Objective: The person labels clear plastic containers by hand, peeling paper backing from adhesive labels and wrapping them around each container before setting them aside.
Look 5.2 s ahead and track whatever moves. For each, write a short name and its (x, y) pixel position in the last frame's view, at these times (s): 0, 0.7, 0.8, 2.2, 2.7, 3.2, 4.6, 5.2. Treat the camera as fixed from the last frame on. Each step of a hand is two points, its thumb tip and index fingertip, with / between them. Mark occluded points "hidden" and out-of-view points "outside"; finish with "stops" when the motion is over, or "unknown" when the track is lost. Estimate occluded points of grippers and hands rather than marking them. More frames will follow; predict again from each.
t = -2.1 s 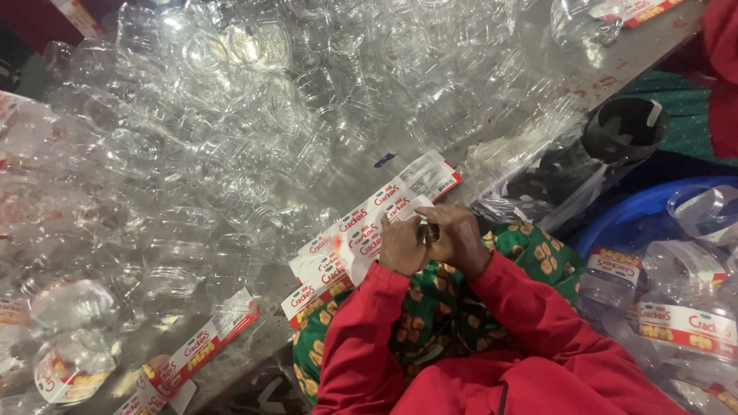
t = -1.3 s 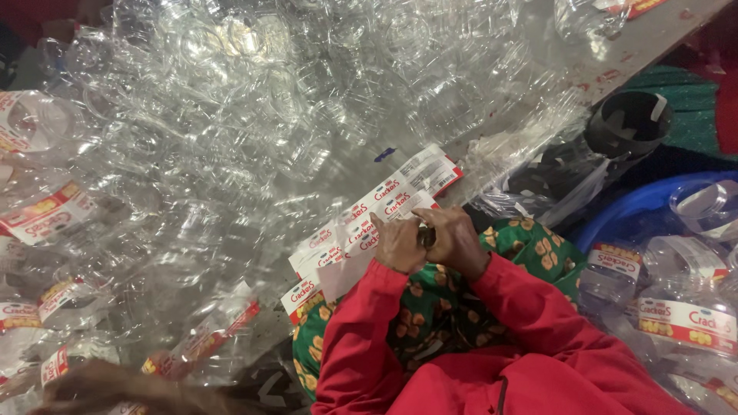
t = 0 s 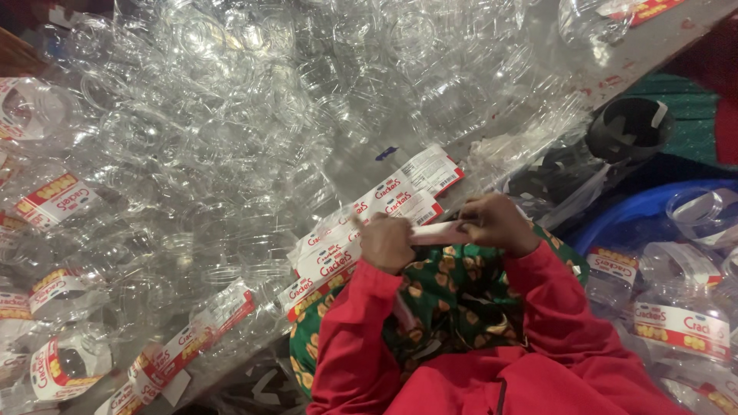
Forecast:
red and white Crackers label: (424, 235) (413, 262) (413, 263) (422, 244) (523, 230) (455, 215) (421, 194) (433, 192)
clear plastic jar: hidden (320, 197) (320, 197) (320, 197) (324, 182) (424, 219) (418, 220) (425, 189)
left hand: (409, 241)/(415, 229) (424, 231)/(423, 230) (422, 230)/(421, 230) (425, 231)/(427, 217) (352, 203)/(309, 167) (421, 226)/(433, 213) (396, 213)/(390, 187) (400, 211)/(391, 202)
right hand: (457, 231)/(453, 222) (437, 224)/(442, 222) (435, 221)/(435, 218) (430, 241)/(412, 207) (560, 190)/(544, 173) (456, 206)/(450, 198) (444, 229)/(440, 178) (420, 211)/(425, 169)

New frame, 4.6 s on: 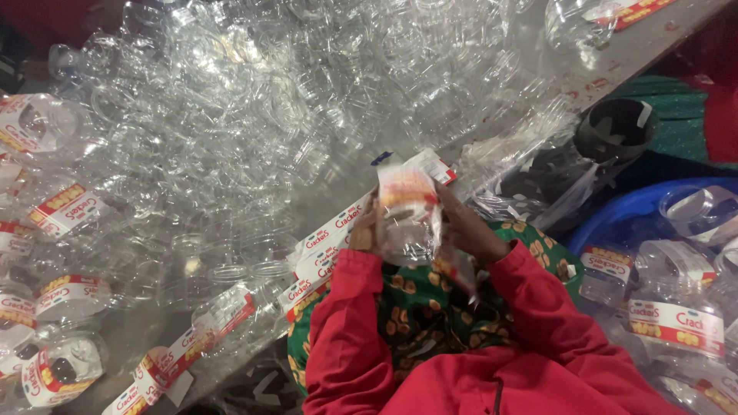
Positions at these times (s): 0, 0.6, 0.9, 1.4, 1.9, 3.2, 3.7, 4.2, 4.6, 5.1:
red and white Crackers label: (412, 194) (421, 191) (425, 174) (449, 182) (455, 198) outside outside outside hidden hidden
clear plastic jar: (409, 219) (413, 189) (417, 180) (430, 191) (431, 200) outside outside outside hidden hidden
red and white Crackers label: hidden hidden hidden hidden hidden hidden hidden (491, 200) (386, 219) (424, 277)
left hand: (390, 213)/(385, 189) (393, 211)/(384, 203) (400, 213)/(387, 217) (427, 226)/(410, 234) (431, 228)/(415, 233) (472, 260)/(472, 240) (471, 258)/(472, 238) (436, 230)/(420, 191) (343, 206)/(341, 199) (417, 246)/(403, 235)
right hand: (436, 228)/(430, 179) (411, 210)/(415, 170) (431, 214)/(436, 178) (456, 204)/(490, 151) (481, 197)/(450, 194) outside outside (525, 190)/(497, 178) (412, 232)/(406, 218) (437, 257)/(417, 244)

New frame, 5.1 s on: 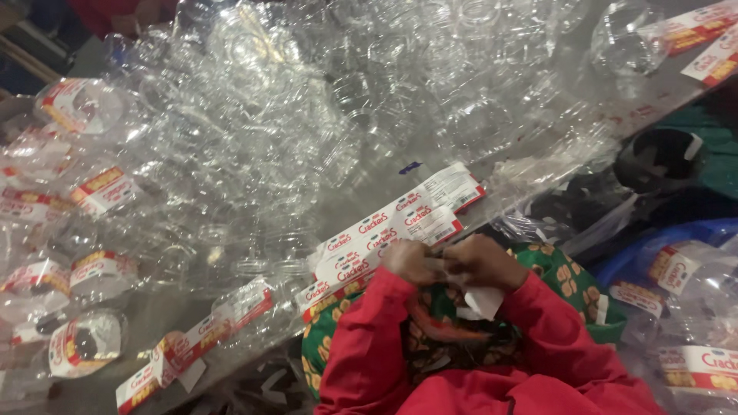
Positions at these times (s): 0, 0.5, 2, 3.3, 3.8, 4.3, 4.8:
red and white Crackers label: (444, 294) (439, 285) (417, 236) (413, 229) (403, 234) (416, 236) (424, 237)
white backing paper strip: hidden hidden hidden (463, 262) (567, 188) hidden hidden
left hand: (439, 262)/(425, 249) (440, 262)/(440, 255) (397, 214)/(396, 201) (391, 218)/(387, 207) (357, 223)/(354, 217) (367, 219)/(364, 213) (372, 218)/(369, 212)
right hand: (459, 275)/(441, 260) (460, 253)/(452, 242) (499, 218)/(499, 198) (462, 259)/(448, 229) (564, 196)/(555, 191) (543, 229)/(544, 203) (595, 186)/(589, 182)

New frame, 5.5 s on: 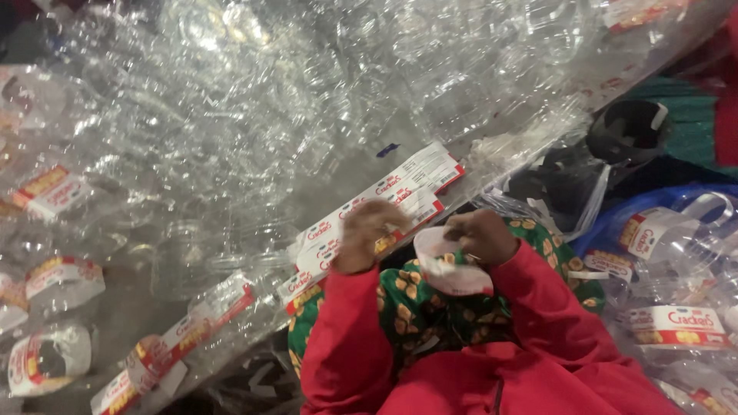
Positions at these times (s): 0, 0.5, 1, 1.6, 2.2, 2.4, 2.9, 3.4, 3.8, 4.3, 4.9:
red and white Crackers label: (444, 259) (439, 272) (438, 267) (438, 270) (354, 269) (383, 259) (479, 240) (469, 223) (427, 214) (428, 199) (426, 188)
clear plastic jar: hidden hidden hidden hidden (260, 222) (260, 222) (263, 212) (409, 211) (410, 214) (422, 202) (425, 207)
left hand: (365, 237)/(381, 209) (420, 247)/(421, 235) (428, 236)/(428, 232) (428, 246)/(432, 235) (299, 259)/(302, 268) (357, 232)/(355, 249) (304, 216)/(256, 193) (399, 225)/(420, 208) (384, 198)/(380, 191) (392, 192)/(393, 200) (395, 202)/(387, 181)
right hand: (457, 236)/(446, 226) (451, 232)/(448, 226) (440, 229)/(442, 219) (443, 235)/(429, 221) (501, 189)/(483, 176) (411, 232)/(390, 208) (497, 171)/(487, 167) (466, 186)/(461, 182) (435, 209)/(439, 192) (452, 195)/(441, 167) (446, 208)/(440, 178)

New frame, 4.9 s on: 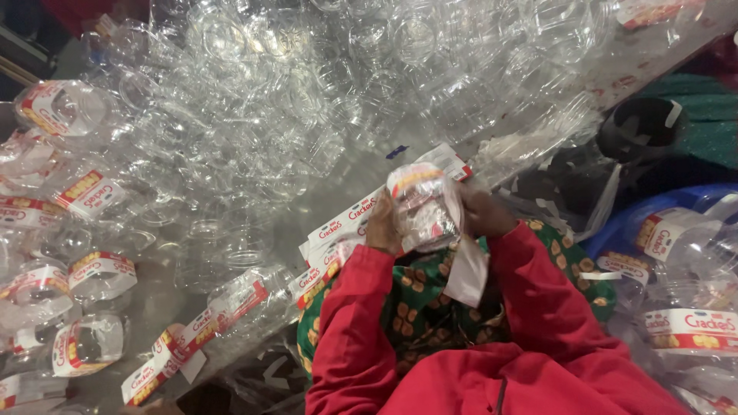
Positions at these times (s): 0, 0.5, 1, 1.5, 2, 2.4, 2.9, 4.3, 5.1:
red and white Crackers label: (427, 190) (411, 178) (434, 182) (451, 187) (454, 192) (455, 191) (480, 196) (621, 338) (621, 338)
clear plastic jar: (423, 207) (416, 180) (427, 187) (439, 192) (445, 196) (449, 193) (479, 195) (625, 352) (625, 352)
red and white Crackers label: hidden hidden hidden hidden hidden hidden (388, 249) (385, 232) (382, 180)
stack of Crackers labels: (349, 250) (349, 250) (349, 250) (349, 250) (349, 250) (349, 250) (375, 243) (378, 240) (338, 224)
left hand: (396, 204)/(388, 184) (393, 201)/(386, 199) (419, 208)/(402, 211) (434, 216)/(424, 218) (433, 220)/(422, 223) (368, 245)/(341, 206) (427, 247)/(419, 227) (424, 220)/(422, 220) (331, 212)/(351, 183)
right hand: (445, 209)/(440, 180) (427, 215)/(414, 197) (435, 206)/(454, 173) (462, 195)/(470, 188) (464, 186)/(478, 159) (475, 201)/(486, 147) (506, 211)/(506, 142) (711, 319)/(710, 301) (441, 191)/(439, 187)

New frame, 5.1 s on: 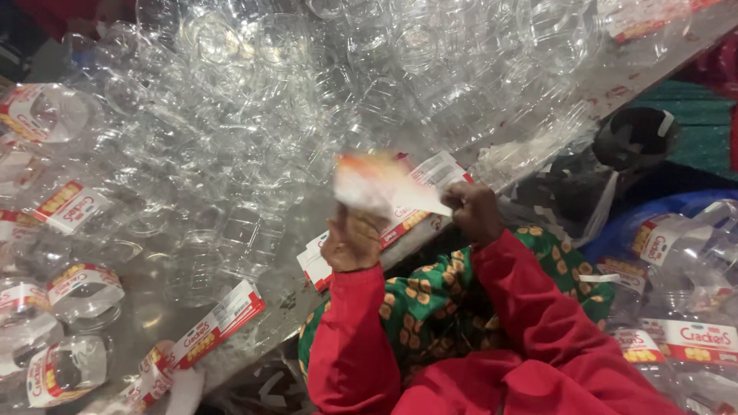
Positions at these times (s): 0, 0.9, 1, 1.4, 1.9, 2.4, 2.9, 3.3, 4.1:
red and white Crackers label: (386, 188) (396, 202) (395, 202) (401, 201) (415, 204) (430, 201) (430, 222) (418, 216) (437, 230)
left hand: (335, 222)/(354, 191) (426, 237)/(421, 224) (424, 239)/(420, 229) (431, 246)/(426, 231) (426, 236)/(424, 235) (428, 243)/(429, 239) (407, 220)/(409, 209) (384, 212)/(388, 211) (407, 249)/(408, 233)
right hand: (444, 199)/(443, 195) (430, 228)/(431, 220) (431, 228)/(430, 217) (431, 227)/(433, 221) (441, 232)/(426, 219) (440, 240)/(424, 220) (521, 192)/(516, 187) (450, 235)/(447, 203) (460, 226)/(456, 215)

